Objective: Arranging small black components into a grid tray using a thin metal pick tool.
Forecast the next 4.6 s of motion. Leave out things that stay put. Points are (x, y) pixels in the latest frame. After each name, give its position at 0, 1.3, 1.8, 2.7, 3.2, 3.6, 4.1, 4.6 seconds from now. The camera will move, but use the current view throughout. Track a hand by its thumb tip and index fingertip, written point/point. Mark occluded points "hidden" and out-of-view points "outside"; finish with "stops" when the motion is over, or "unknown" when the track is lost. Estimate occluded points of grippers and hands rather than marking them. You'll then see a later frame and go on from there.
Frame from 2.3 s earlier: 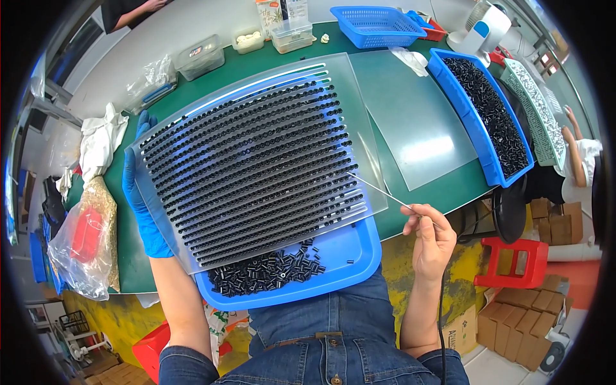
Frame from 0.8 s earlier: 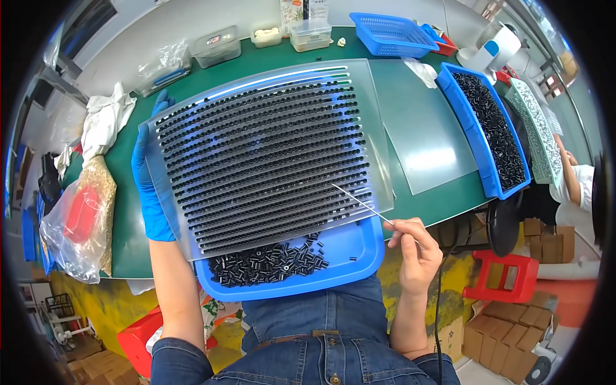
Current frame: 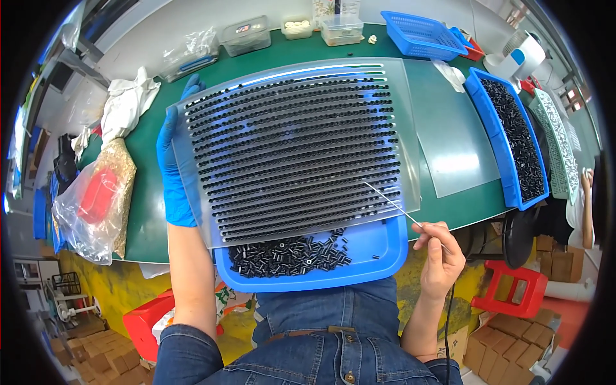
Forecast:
thin metal pick: (399, 209) (391, 207) (322, 226) (343, 217) (372, 212) (358, 215) (353, 216) (277, 233)
right hand: (427, 238)/(421, 225) (423, 238)/(415, 223) (361, 253)/(355, 241) (376, 244)/(367, 232) (401, 245)/(395, 229) (390, 245)/(382, 231) (386, 247)/(376, 234) (316, 260)/(306, 250)

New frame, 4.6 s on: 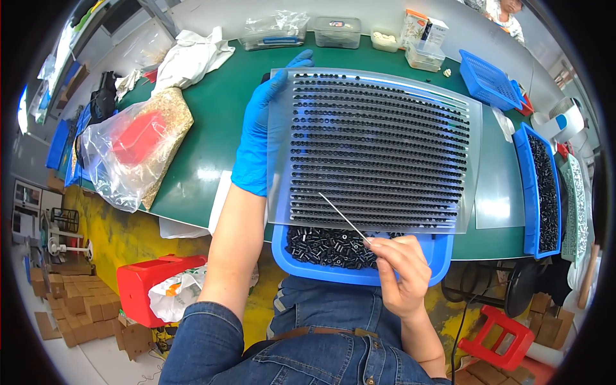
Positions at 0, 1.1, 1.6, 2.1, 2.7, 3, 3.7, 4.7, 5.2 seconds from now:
thin metal pick: (350, 223) (384, 219) (362, 216) (353, 221) (359, 223) (380, 224) (379, 223) (390, 230) (390, 225)
right hand: (380, 256)/(376, 245) (408, 250)/(402, 237) (388, 252)/(385, 238) (379, 254)/(377, 240) (384, 255)/(380, 241) (404, 255)/(400, 242) (401, 256)/(399, 243) (415, 262)/(414, 249) (411, 255)/(409, 243)

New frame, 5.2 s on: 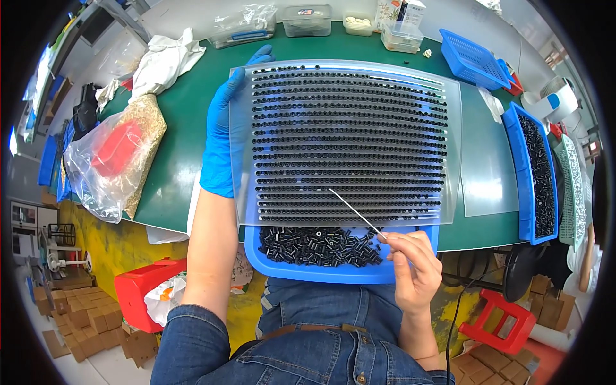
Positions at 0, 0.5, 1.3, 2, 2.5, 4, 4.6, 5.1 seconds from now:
thin metal pick: (364, 219) (361, 219) (370, 221) (380, 221) (371, 223) (422, 222) (425, 220) (450, 222)
left hand: (238, 65)/(265, 55) (238, 64)/(266, 54) (237, 65)/(261, 52) (238, 65)/(265, 54) (238, 65)/(264, 55) (232, 65)/(258, 55) (229, 67)/(253, 56) (228, 67)/(252, 57)
right hand: (389, 251)/(385, 238) (388, 254)/(385, 240) (395, 254)/(393, 241) (408, 253)/(403, 240) (400, 254)/(395, 242) (445, 255)/(442, 241) (448, 252)/(444, 239) (470, 253)/(466, 239)

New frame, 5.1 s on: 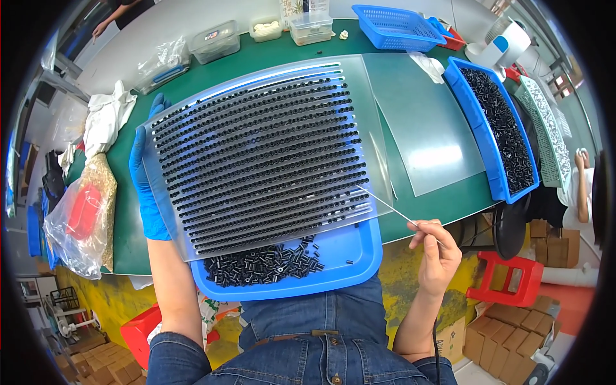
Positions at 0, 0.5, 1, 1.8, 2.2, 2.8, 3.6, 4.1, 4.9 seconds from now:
thin metal pick: (394, 209) (394, 206) (364, 217) (399, 207) (337, 231) (377, 220) (332, 240) (304, 239) (368, 220)
right hand: (426, 237)/(418, 223) (426, 236)/(418, 223) (400, 242)/(391, 230) (429, 236)/(421, 223) (378, 255)/(369, 243) (410, 245)/(403, 233) (373, 261)/(365, 250) (341, 264)/(332, 253) (402, 246)/(395, 234)

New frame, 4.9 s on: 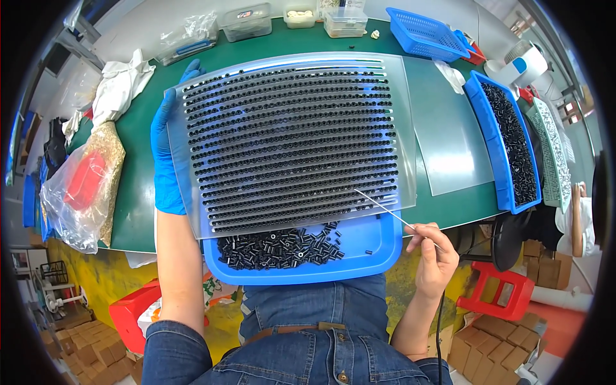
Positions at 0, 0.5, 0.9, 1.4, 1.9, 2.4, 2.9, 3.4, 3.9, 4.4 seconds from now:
thin metal pick: (390, 212) (355, 219) (294, 229) (342, 219) (363, 217) (337, 223) (330, 222) (320, 224) (291, 219) (362, 238)
right hand: (420, 240)/(415, 227) (394, 248)/(387, 234) (329, 259)/(321, 247) (374, 250)/(367, 236) (396, 251)/(388, 236) (369, 257)/(362, 244) (365, 254)/(356, 243) (354, 254)/(344, 245) (313, 241)/(302, 230) (362, 242)/(366, 234)

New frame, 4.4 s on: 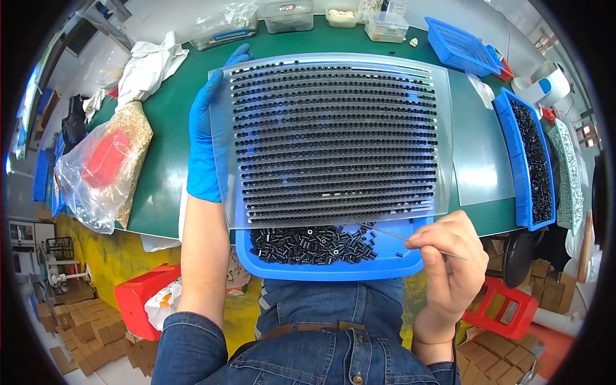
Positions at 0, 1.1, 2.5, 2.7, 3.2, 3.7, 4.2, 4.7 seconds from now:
thin metal pick: (409, 241) (369, 234) (303, 233) (320, 233) (357, 230) (332, 233) (326, 231) (369, 229)
left hand: (217, 69)/(244, 55) (225, 66)/(252, 53) (226, 65)/(256, 50) (225, 66)/(258, 54) (223, 65)/(252, 50) unknown
right hand: (408, 244)/(414, 237) (387, 257)/(383, 247) (334, 264)/(327, 252) (350, 263)/(344, 251) (387, 258)/(383, 248) (365, 262)/(360, 250) (357, 260)/(351, 248) (400, 257)/(395, 245)

